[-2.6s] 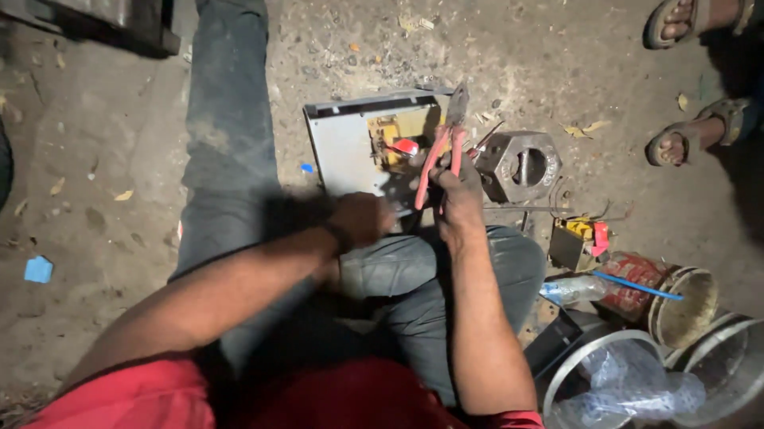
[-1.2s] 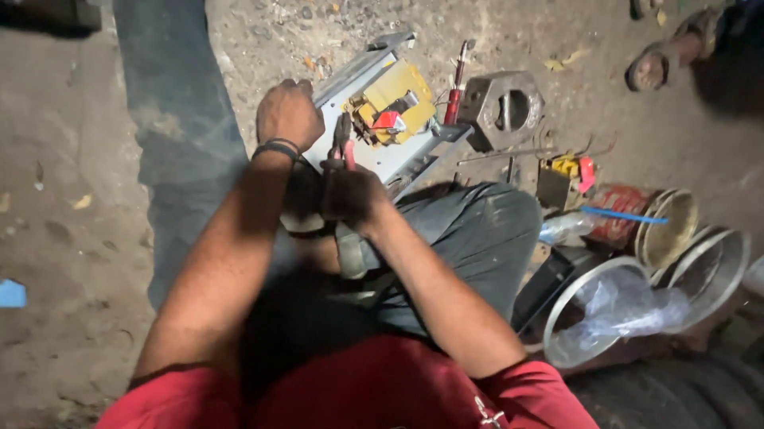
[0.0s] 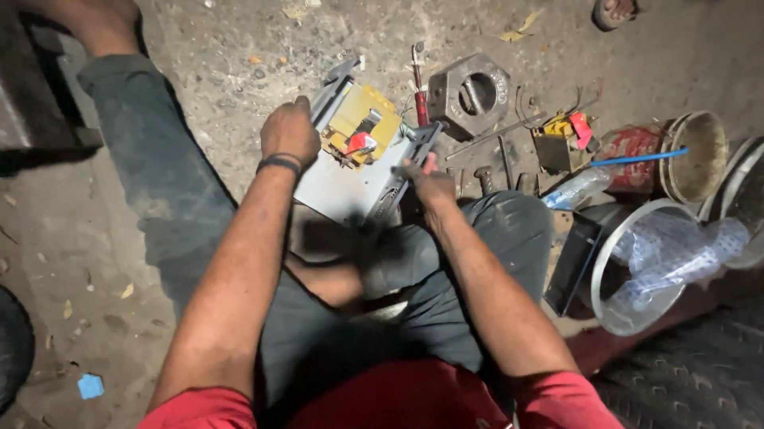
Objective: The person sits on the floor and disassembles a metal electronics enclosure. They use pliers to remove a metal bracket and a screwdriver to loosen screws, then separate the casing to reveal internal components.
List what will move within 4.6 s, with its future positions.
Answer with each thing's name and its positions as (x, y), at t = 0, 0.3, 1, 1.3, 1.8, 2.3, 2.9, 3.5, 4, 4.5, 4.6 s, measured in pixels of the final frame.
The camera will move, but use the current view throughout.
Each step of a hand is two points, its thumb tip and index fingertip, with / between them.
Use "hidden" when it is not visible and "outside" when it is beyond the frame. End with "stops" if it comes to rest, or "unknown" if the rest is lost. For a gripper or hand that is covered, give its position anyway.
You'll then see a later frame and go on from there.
grey metal enclosure with yellow transformer: (356, 155) (360, 154) (339, 165) (338, 163) (345, 160) (339, 161) (332, 158) (349, 147) stops
red-handled pliers: (427, 167) (424, 169) (421, 146) (364, 220) (363, 204) (414, 122) (413, 119) (422, 83) (345, 193) (338, 205) (338, 204)
left hand: (308, 121)/(304, 109) (311, 123)/(308, 113) (290, 149)/(269, 147) (281, 131)/(273, 140) (292, 149)/(280, 134) (276, 127)/(276, 126) (278, 129)/(266, 128) (300, 120)/(285, 123) (309, 120)/(281, 127) (307, 127)/(274, 126) (304, 133)/(270, 126)
right hand: (396, 154)/(406, 161) (393, 167)/(391, 169) (407, 175)/(410, 171) (367, 245)/(355, 210) (367, 229)/(370, 213) (388, 118)/(415, 113) (389, 128)/(397, 126) (392, 99)/(414, 95) (355, 231)/(340, 223) (343, 222)/(329, 214) (346, 224)/(330, 214)

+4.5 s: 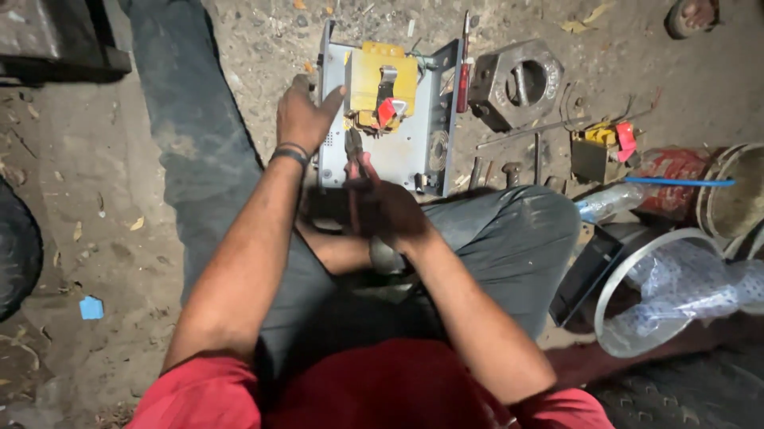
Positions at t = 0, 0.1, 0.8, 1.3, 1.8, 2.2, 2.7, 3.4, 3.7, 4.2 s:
grey metal enclosure with yellow transformer: (386, 117) (385, 117) (410, 130) stops
red-handled pliers: (361, 173) (361, 172) (314, 130) (314, 134) (304, 125) (308, 124) (316, 119) (322, 118) (323, 116) (315, 123)
left hand: (343, 85)/(308, 78) (339, 91)/(305, 76) (318, 178)/(303, 181) (318, 151)/(303, 114) (312, 140)/(289, 118) (305, 140)/(292, 106) (311, 167)/(310, 117) (321, 134)/(305, 105) (329, 122)/(310, 91) (317, 125)/(286, 122)
right hand: (363, 191)/(349, 180) (365, 194)/(351, 181) (381, 171)/(385, 173) (505, 106)/(490, 100) (511, 108)/(482, 103) (508, 108)/(480, 101) (510, 110)/(479, 104) (511, 113)/(481, 105) (510, 115)/(480, 107) (495, 113)/(468, 109)

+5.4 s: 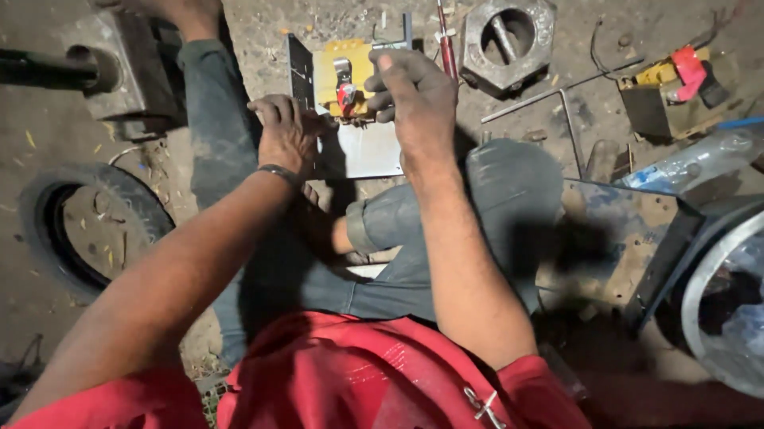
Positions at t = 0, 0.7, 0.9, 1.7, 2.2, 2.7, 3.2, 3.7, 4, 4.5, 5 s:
red-handled pliers: (310, 118) (316, 119) (314, 123) hidden hidden hidden hidden hidden hidden (364, 150) (362, 160)
left hand: (311, 134)/(305, 114) (313, 137)/(299, 110) (312, 134)/(297, 109) (330, 127)/(311, 138) (290, 104)/(283, 92) outside (309, 93)/(302, 79) (318, 116)/(307, 106) (316, 133)/(301, 122) (369, 174)/(360, 166) (340, 122)/(336, 110)
right hand: (384, 61)/(373, 59) (389, 59)/(375, 57) (386, 62)/(371, 60) (379, 65)/(386, 41) (446, 35)/outside (384, 58)/(396, 19) (386, 49)/(396, 25) (388, 61)/(390, 42) (387, 68)/(389, 50) (382, 74)/(387, 52) (378, 78)/(392, 55)

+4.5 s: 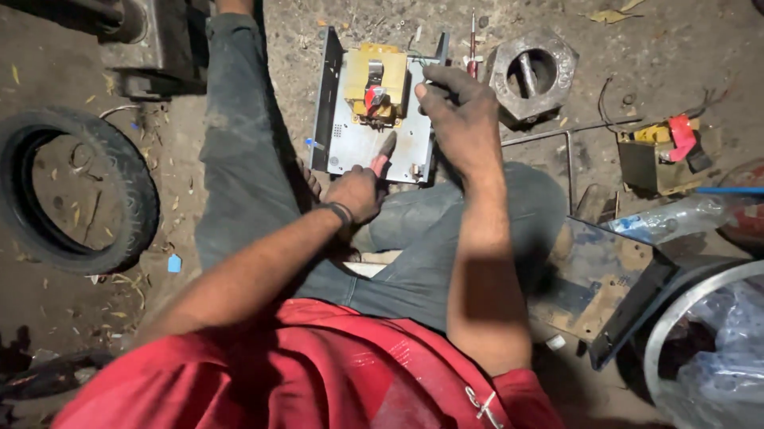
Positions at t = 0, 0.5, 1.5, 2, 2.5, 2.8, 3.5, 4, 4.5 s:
left hand: (373, 188)/(365, 178) (352, 130)/(351, 117) (365, 108)/(360, 94) (363, 110)/(354, 104) (368, 111)/(353, 113) (371, 111)/(353, 118) (370, 114)/(352, 118) (370, 114)/(353, 117) (369, 115)/(355, 111)
right hand: (420, 93)/(427, 72) (415, 97)/(432, 77) (367, 130)/(380, 115) (361, 128)/(378, 110) (360, 131)/(377, 109) (358, 132)/(376, 111) (356, 132)/(375, 110) (357, 132)/(374, 112) (390, 90)/(400, 83)

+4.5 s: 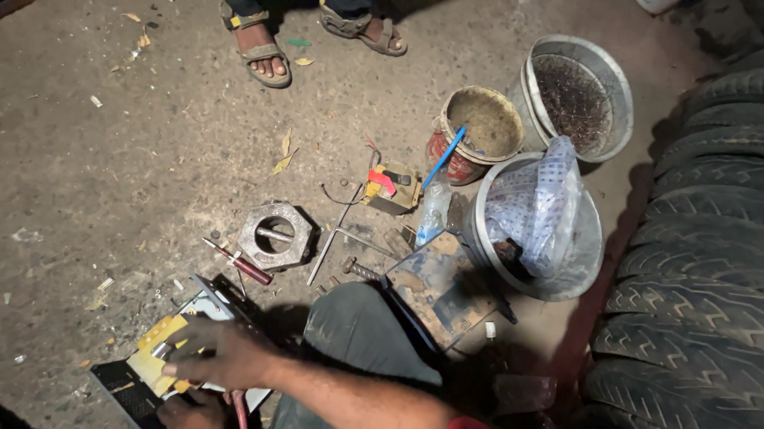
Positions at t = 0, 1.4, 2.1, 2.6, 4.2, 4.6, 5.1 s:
red-handled pliers: (236, 404) (236, 404) (236, 404) (236, 404) (236, 404) (236, 404) outside
left hand: (192, 376)/(178, 387) (201, 363)/(185, 379) (198, 370)/(187, 389) (194, 371)/(180, 387) (193, 399)/(177, 386) (195, 404)/(176, 392) (241, 389)/(214, 394)
right hand: (166, 376)/(176, 353) (174, 405)/(183, 371) (174, 406)/(182, 370) (174, 405)/(181, 370) (222, 363)/(197, 361) (182, 374)/(178, 356) (190, 356)/(188, 337)

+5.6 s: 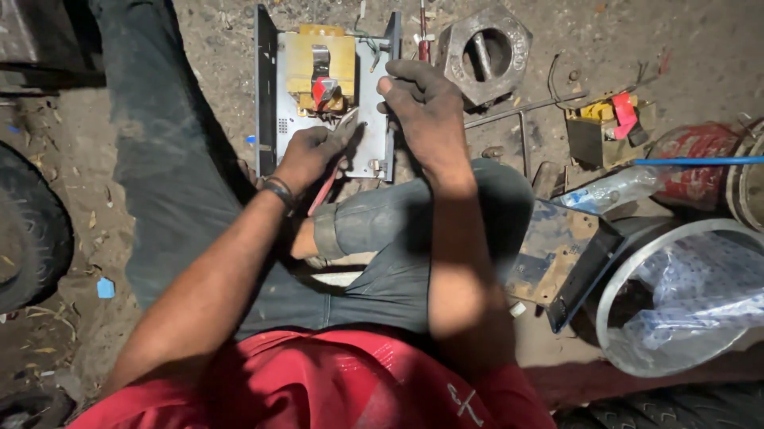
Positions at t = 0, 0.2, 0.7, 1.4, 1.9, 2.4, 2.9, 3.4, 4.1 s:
grey metal enclosure with yellow transformer: (328, 101) (328, 101) (328, 101) (328, 101) (328, 101) (293, 118) (312, 97) stops
red-handled pliers: (332, 161) (331, 115) (385, 104) (377, 114) (372, 83) (378, 87) (361, 104) (355, 115) (361, 117)
left hand: (345, 132)/(340, 146) (321, 88)/(332, 96) (234, 75)/(230, 63) (206, 99)/(187, 81) (238, 95)/(227, 80) (198, 84)/(204, 70) (236, 98)/(234, 89) (239, 101)/(232, 92) (237, 100)/(230, 93)
right hand: (383, 87)/(388, 73) (360, 103)/(375, 106) (382, 154)/(378, 130) (373, 126)/(396, 108) (375, 122)/(374, 104) (388, 89)/(362, 76) (372, 122)/(367, 110) (356, 127)/(366, 109) (353, 125)/(382, 117)

